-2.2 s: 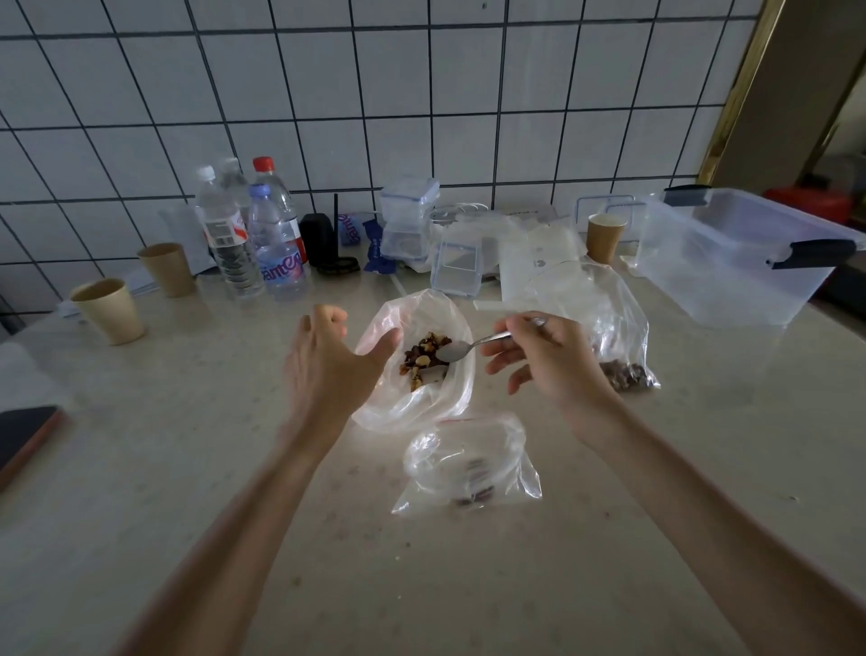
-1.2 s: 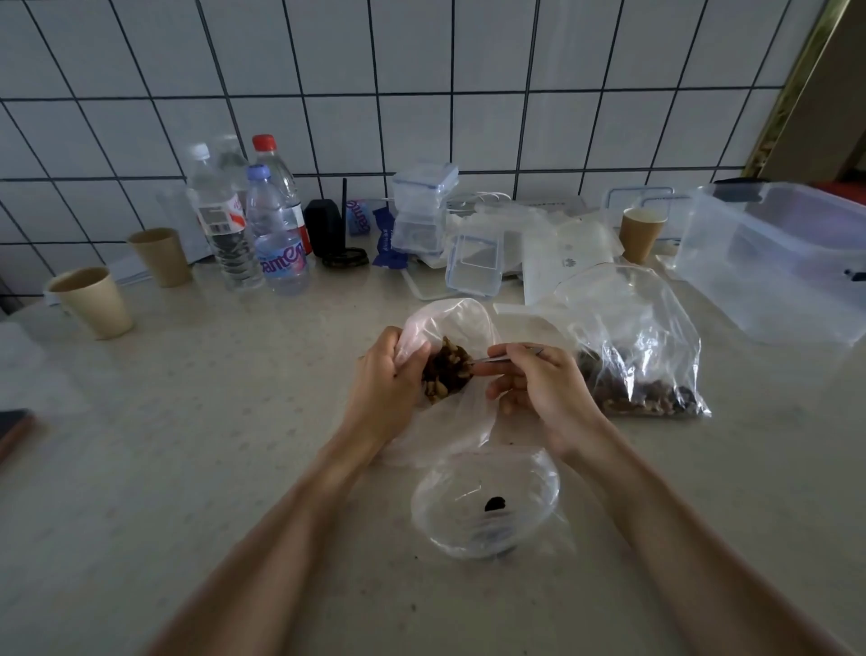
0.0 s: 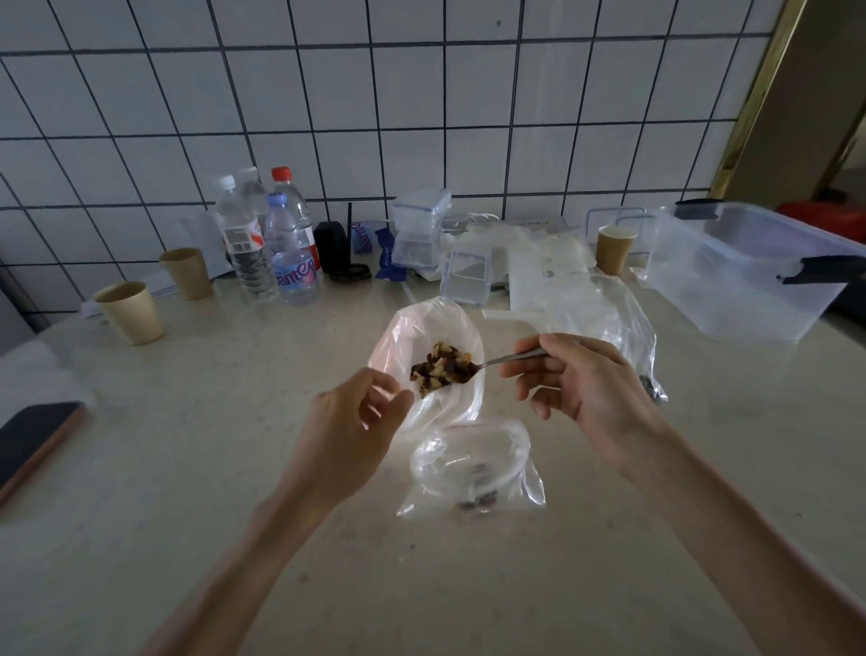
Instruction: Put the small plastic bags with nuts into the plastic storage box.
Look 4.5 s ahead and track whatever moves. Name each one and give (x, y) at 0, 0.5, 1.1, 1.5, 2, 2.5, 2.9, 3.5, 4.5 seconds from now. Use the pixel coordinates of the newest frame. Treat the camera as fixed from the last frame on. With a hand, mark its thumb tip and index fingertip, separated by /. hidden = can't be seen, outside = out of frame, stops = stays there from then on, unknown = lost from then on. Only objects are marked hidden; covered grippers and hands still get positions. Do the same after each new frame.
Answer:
metal spoon: (503, 358) (520, 457) (519, 376) (488, 360) (475, 365) (475, 366) (476, 356) (507, 364) (547, 448)
left hand: (408, 395)/(402, 397) (436, 436)/(435, 460) (397, 400)/(391, 426) (414, 372)/(379, 384) (406, 373)/(408, 363) (410, 375)/(422, 351) (400, 356)/(402, 350) (389, 355)/(369, 334) (428, 435)/(430, 455)
right hand: (543, 342)/(515, 354) (551, 447)/(526, 460) (566, 359)/(537, 373) (511, 341)/(494, 358) (507, 350)/(488, 360) (497, 359)/(478, 366) (506, 347)/(487, 353) (548, 348)/(522, 357) (568, 430)/(553, 451)

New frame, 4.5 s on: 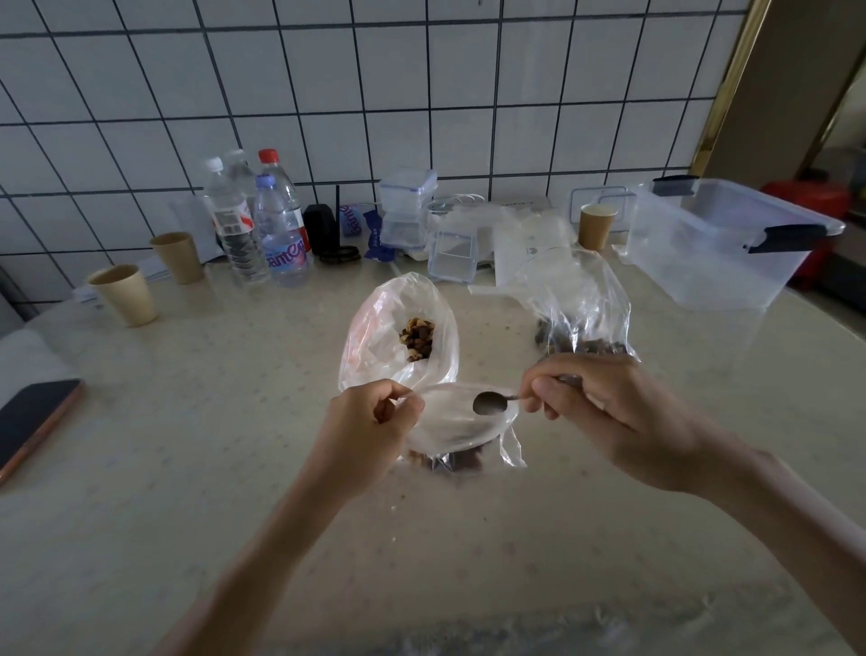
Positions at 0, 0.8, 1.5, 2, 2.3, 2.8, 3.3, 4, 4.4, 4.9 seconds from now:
metal spoon: (521, 396) (470, 317) (463, 331) (461, 332) (460, 325) (489, 328) (488, 397) (484, 334) (455, 346) (443, 358)
pinkish translucent plastic bag: (401, 337) (401, 337) (421, 341) (418, 342) (412, 342) (408, 332) stops
left hand: (416, 396)/(418, 414) (403, 309)/(349, 298) (390, 335)/(403, 342) (391, 340)/(407, 332) (400, 328)/(390, 315) (389, 331)/(383, 324) (417, 375)/(422, 394) (379, 361)/(376, 389) (410, 351)/(358, 342) (398, 370)/(383, 340)
right hand: (539, 379)/(527, 401) (492, 303)/(475, 313) (487, 320)/(469, 327) (484, 324)/(467, 331) (491, 316)/(472, 323) (528, 308)/(502, 321) (513, 378)/(492, 395) (527, 315)/(504, 329) (483, 315)/(468, 337) (466, 325)/(455, 349)

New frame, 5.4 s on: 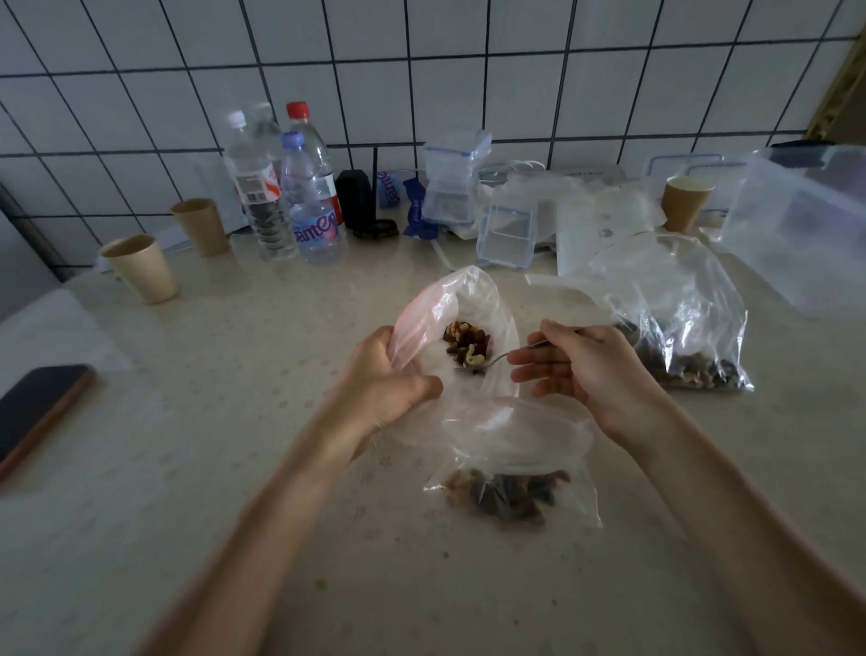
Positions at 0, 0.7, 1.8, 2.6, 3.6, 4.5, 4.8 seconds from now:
metal spoon: (506, 354) (497, 332) (505, 314) (627, 443) (545, 319) (515, 322) (514, 323)
pinkish translucent plastic bag: (453, 344) (455, 354) (432, 351) (432, 351) (432, 351) (443, 358) (449, 359)
left hand: (438, 388)/(424, 347) (441, 394)/(443, 362) (393, 316)/(356, 291) (460, 402)/(468, 423) (433, 280)/(412, 257) (427, 313)/(434, 316) (440, 315)/(442, 323)
right hand: (545, 323)/(526, 345) (526, 317)/(511, 326) (545, 292)/(520, 307) (653, 418)/(634, 442) (588, 286)/(554, 314) (543, 307)/(521, 319) (541, 303)/(518, 320)

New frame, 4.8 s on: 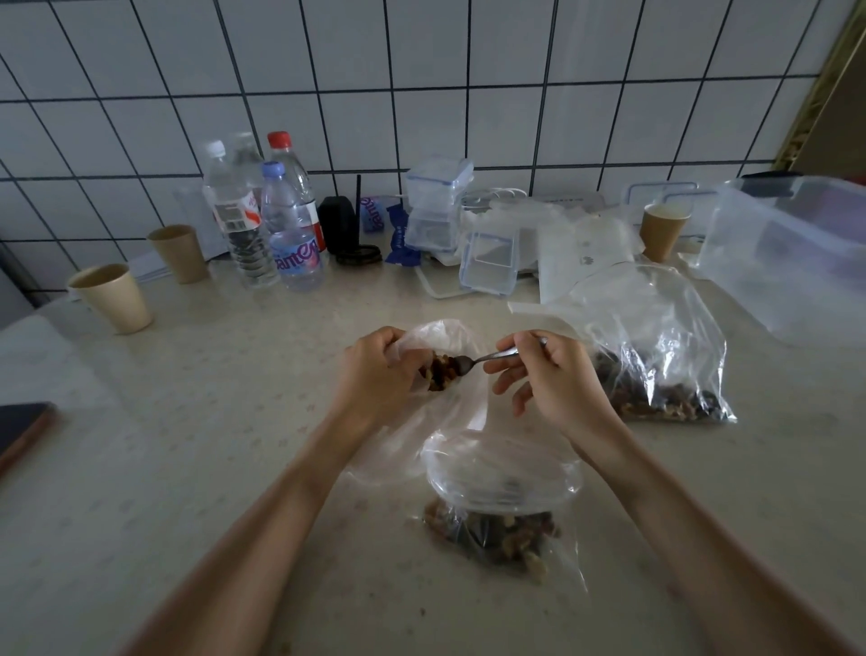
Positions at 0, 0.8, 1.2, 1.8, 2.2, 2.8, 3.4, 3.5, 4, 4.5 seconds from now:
metal spoon: (495, 356) (490, 363) (491, 364) (490, 346) (539, 366) (601, 488) (573, 409) (554, 395) (500, 370) (499, 383)
left hand: (421, 347)/(423, 355) (420, 351)/(425, 359) (415, 352)/(416, 366) (410, 336)/(403, 307) (420, 370)/(421, 379) (440, 418)/(440, 441) (418, 393)/(415, 427) (407, 375)/(403, 390) (447, 387)/(401, 393) (383, 394)/(395, 383)
right hand: (522, 335)/(499, 352) (523, 344)/(500, 360) (526, 345)/(501, 361) (534, 326)/(504, 341) (598, 335)/(558, 356) (638, 461)/(608, 489) (640, 370)/(601, 402) (617, 357)/(578, 385) (539, 332)/(517, 361) (537, 360)/(513, 374)

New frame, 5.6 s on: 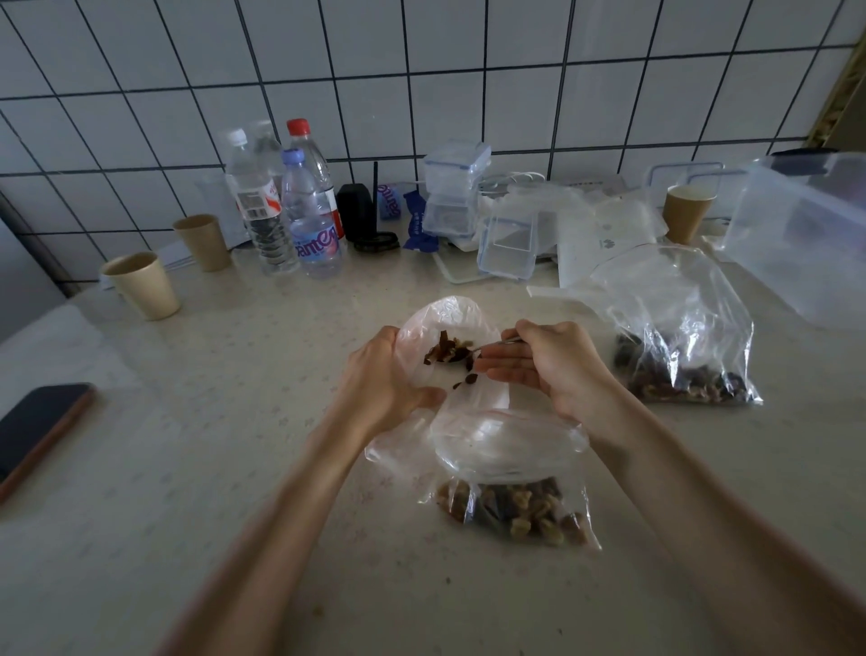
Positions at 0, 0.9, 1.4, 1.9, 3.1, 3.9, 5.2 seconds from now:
metal spoon: (498, 344) (508, 335) (572, 373) (616, 452) (524, 358) (533, 354) (531, 352)
pinkish translucent plastic bag: (444, 372) (445, 369) (444, 365) (444, 365) (449, 365) (458, 366) (465, 365)
left hand: (446, 391)/(409, 340) (429, 316)/(411, 324) (459, 376)/(447, 389) (460, 411)/(457, 440) (452, 385)/(408, 363) (470, 365)/(414, 352) (480, 398)/(414, 350)
right hand: (515, 326)/(497, 342) (543, 313)/(517, 330) (630, 332)/(592, 359) (638, 424)/(616, 453) (541, 312)/(532, 350) (567, 308)/(548, 340) (558, 313)/(542, 346)

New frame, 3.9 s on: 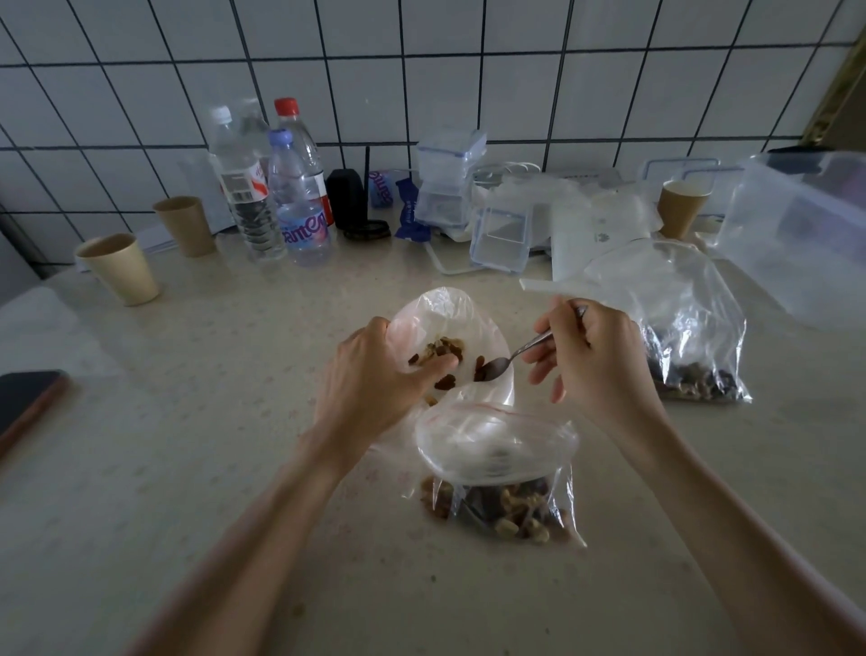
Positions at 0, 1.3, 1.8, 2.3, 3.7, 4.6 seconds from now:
metal spoon: (525, 348) (523, 345) (520, 354) (518, 353) (486, 344) (475, 337)
pinkish translucent plastic bag: (448, 358) (455, 357) (456, 357) (442, 363) (432, 364) (427, 362)
left hand: (460, 358)/(403, 343) (470, 391)/(404, 341) (457, 384)/(406, 339) (455, 387)/(385, 364) (430, 416)/(420, 374) (395, 365)/(405, 362)
right hand: (560, 301)/(540, 334) (551, 306)/(535, 339) (564, 321)/(540, 348) (561, 318)/(537, 345) (518, 320)/(505, 336) (498, 327)/(489, 331)

